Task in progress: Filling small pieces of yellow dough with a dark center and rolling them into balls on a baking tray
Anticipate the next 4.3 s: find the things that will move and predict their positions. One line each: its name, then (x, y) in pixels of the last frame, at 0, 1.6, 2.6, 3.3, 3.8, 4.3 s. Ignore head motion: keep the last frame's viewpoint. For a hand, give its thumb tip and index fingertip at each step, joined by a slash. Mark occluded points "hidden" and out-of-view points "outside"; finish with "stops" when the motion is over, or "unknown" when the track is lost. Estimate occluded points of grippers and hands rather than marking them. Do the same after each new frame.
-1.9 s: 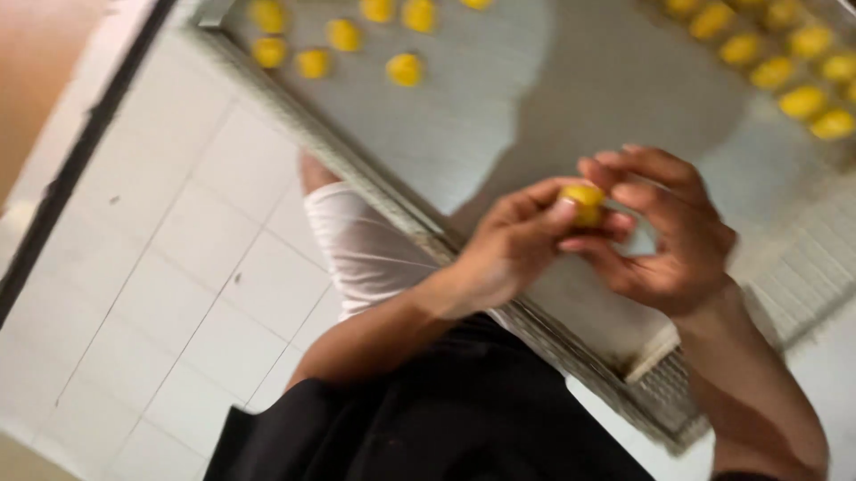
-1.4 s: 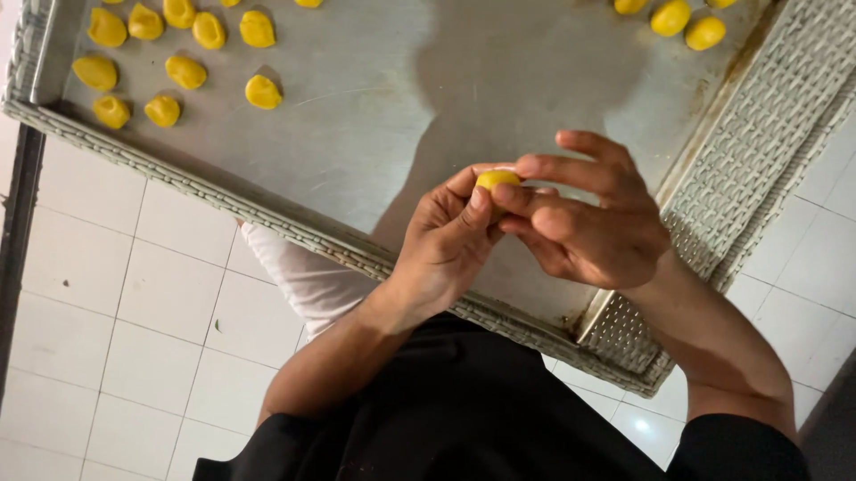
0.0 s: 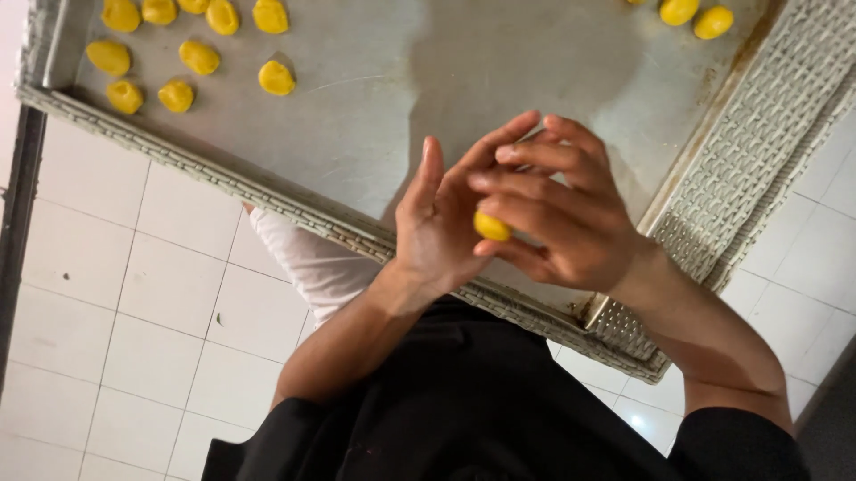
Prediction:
yellow dough ball: (492, 226) hidden (417, 195) (402, 200) hidden hidden
left hand: (431, 139)/(531, 127) (324, 175)/(472, 116) (297, 170)/(414, 101) (303, 158)/(451, 89) (302, 168)/(433, 75) (322, 172)/(427, 89)
right hand: (475, 237)/(486, 199) (395, 354)/(346, 246) (397, 337)/(361, 228) (407, 322)/(389, 215) (384, 291)/(354, 180) (385, 308)/(346, 191)

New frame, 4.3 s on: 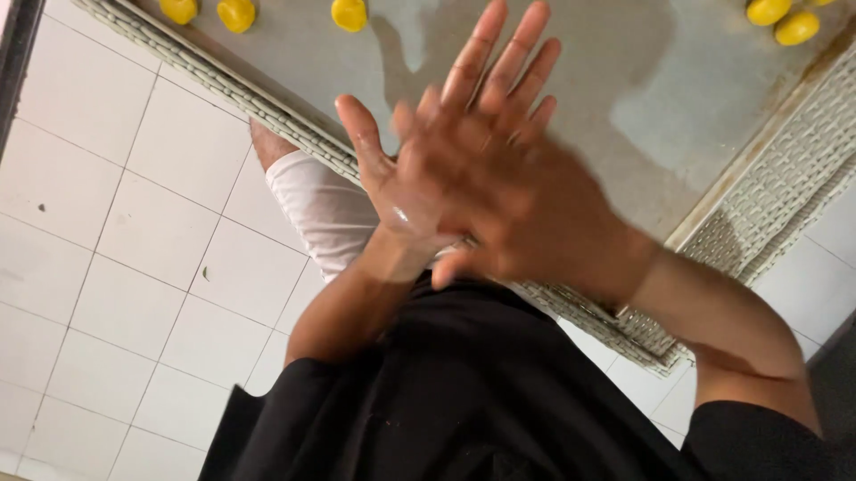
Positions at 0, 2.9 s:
left hand: (366, 115)/(490, 39) (327, 93)/(459, 34)

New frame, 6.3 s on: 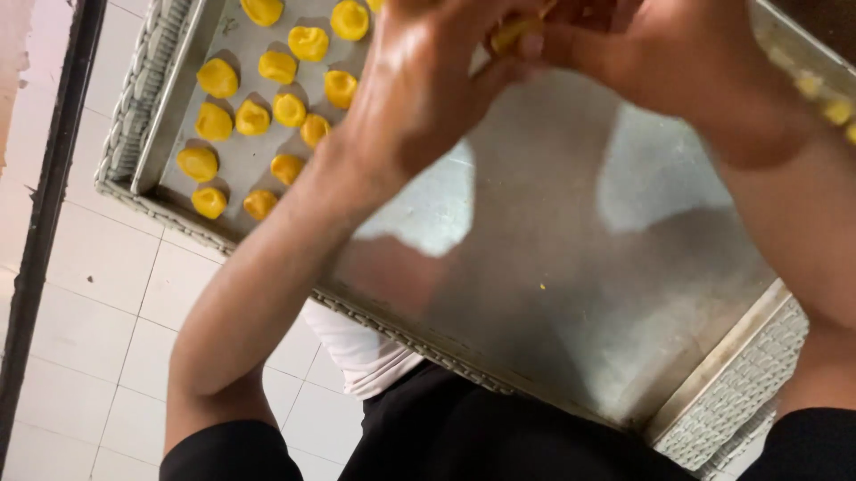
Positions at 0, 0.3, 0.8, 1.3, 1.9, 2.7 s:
yellow dough piece: (514, 35) (511, 199) (466, 321) (465, 331) (447, 345) (450, 363)
left hand: (529, 53)/outside (530, 218)/(531, 195) (403, 239)/(537, 178) (419, 261)/(536, 263) (389, 290)/(512, 315) (397, 302)/(524, 340)
right hand: (526, 42)/(558, 11) (528, 205)/(530, 161) (465, 322)/(453, 310) (454, 345)/(451, 267) (467, 338)/(444, 261) (444, 333)/(434, 276)

